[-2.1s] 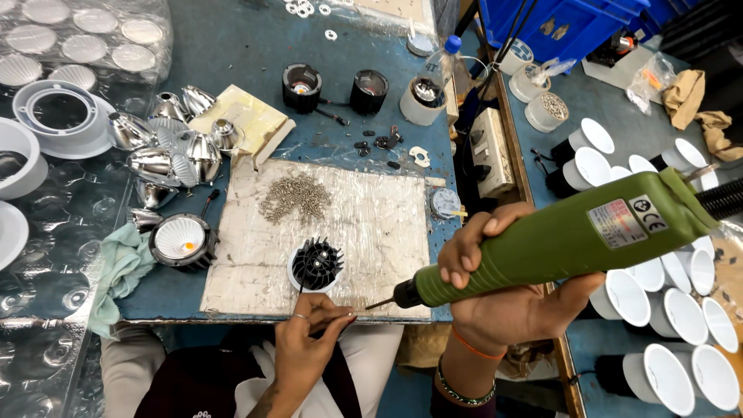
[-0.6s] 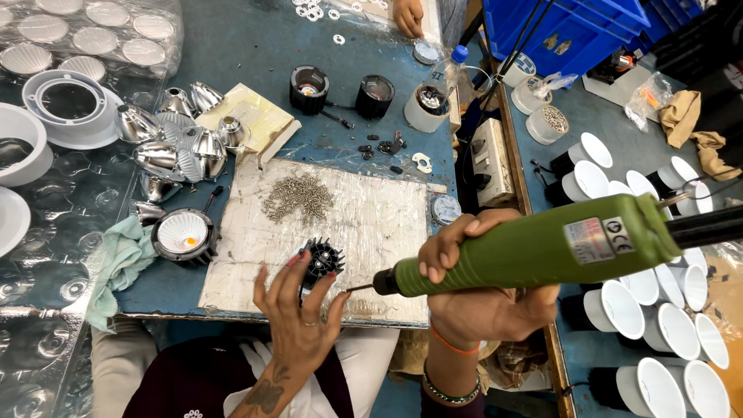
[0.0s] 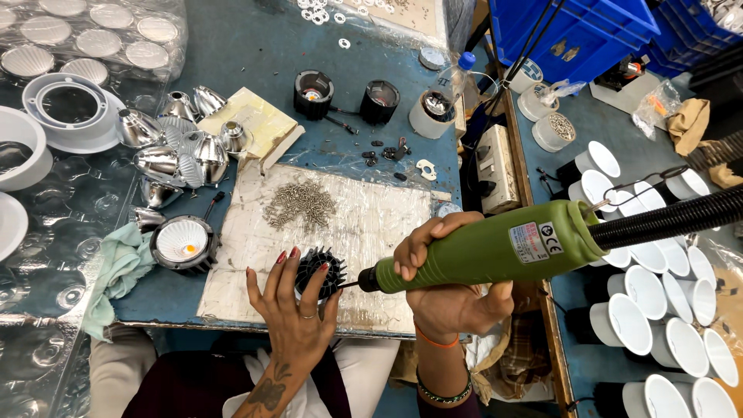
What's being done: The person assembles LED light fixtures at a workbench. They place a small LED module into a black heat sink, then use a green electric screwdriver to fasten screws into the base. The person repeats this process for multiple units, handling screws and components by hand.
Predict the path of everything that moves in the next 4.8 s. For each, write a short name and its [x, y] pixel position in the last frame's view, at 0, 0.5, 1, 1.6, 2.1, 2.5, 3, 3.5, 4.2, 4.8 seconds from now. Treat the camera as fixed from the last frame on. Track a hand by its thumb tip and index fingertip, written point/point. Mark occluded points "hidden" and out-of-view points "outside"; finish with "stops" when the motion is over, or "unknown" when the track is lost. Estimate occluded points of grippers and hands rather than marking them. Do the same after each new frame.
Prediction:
green electric screwdriver: [488, 250] [471, 248] [436, 248] [419, 248] [393, 224] [402, 230] [410, 246] [416, 230] [406, 240] [411, 239]
left hand: [340, 292]/[323, 269] [340, 293]/[323, 269] [334, 301]/[334, 257] stops
right hand: [511, 285]/[440, 238] [494, 279]/[428, 233] [459, 279]/[401, 232] [442, 277]/[383, 236] [413, 258]/[362, 214] [435, 265]/[370, 227] [444, 276]/[373, 235] [446, 249]/[378, 229] [435, 274]/[368, 234] [436, 275]/[372, 235]

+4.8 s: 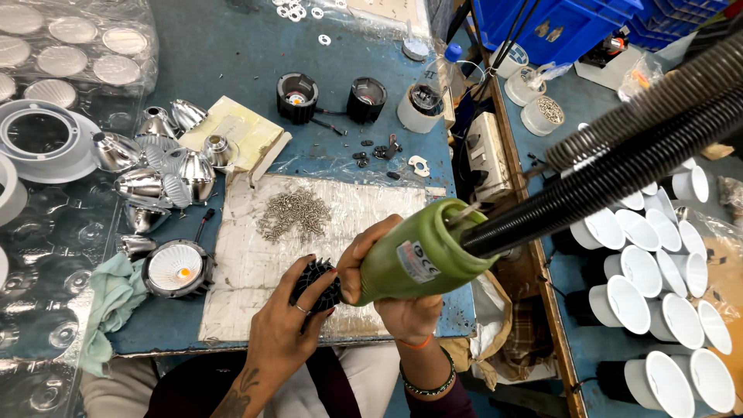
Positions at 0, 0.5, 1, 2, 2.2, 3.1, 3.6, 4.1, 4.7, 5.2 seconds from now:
green electric screwdriver: [409, 258] [413, 290] [439, 290] [438, 274] [440, 281] [417, 261] [405, 278] [419, 273] [707, 323] [680, 250]
black finned heat sink light fixture with white trim: [316, 286] [311, 288] [316, 287] [323, 292] [322, 288] [319, 286] [321, 286] [320, 286] [289, 309] [289, 328]
left hand: [329, 312]/[331, 271] [329, 314]/[326, 271] [331, 312]/[330, 272] [333, 319]/[336, 274] [331, 317]/[334, 273] [327, 315]/[335, 270] [327, 315]/[335, 269] [334, 315]/[336, 270] [310, 332]/[275, 268] [305, 347]/[282, 284]
right hand: [438, 299]/[366, 253] [430, 302]/[364, 257] [449, 318]/[375, 270] [447, 292]/[372, 249] [451, 311]/[374, 259] [437, 281]/[374, 245] [438, 283]/[370, 245] [447, 289]/[382, 253] [614, 334]/[723, 286] [310, 385]/[309, 291]

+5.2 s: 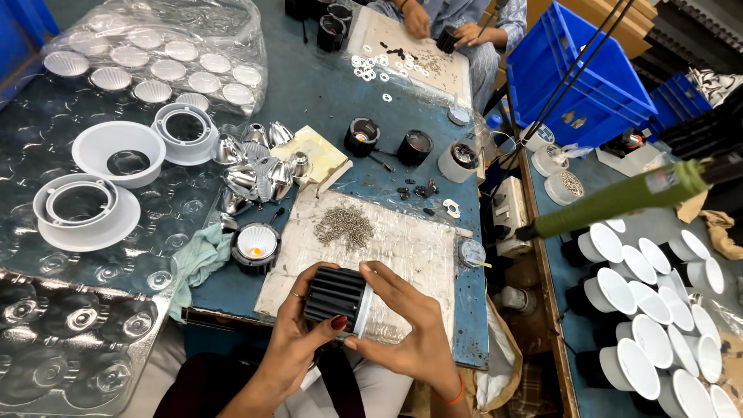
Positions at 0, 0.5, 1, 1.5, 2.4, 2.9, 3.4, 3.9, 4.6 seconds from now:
black finned heat sink light fixture with white trim: [338, 300] [336, 299] [318, 284] [320, 286] [350, 293] [369, 317] [369, 324] [364, 325] [359, 298]
left hand: [346, 321]/[332, 270] [342, 317]/[331, 271] [282, 271]/[335, 267] [283, 273]/[343, 282] [361, 329]/[348, 254] [379, 355]/[379, 275] [376, 360]/[371, 279] [364, 367]/[363, 289] [339, 316]/[372, 284]
right hand: [351, 345]/[365, 266] [351, 338]/[363, 264] [332, 325]/[355, 249] [352, 270]/[345, 257] [387, 297]/[383, 247] [408, 326]/[387, 269] [391, 356]/[401, 282] [361, 360]/[377, 318] [570, 226]/[627, 201]

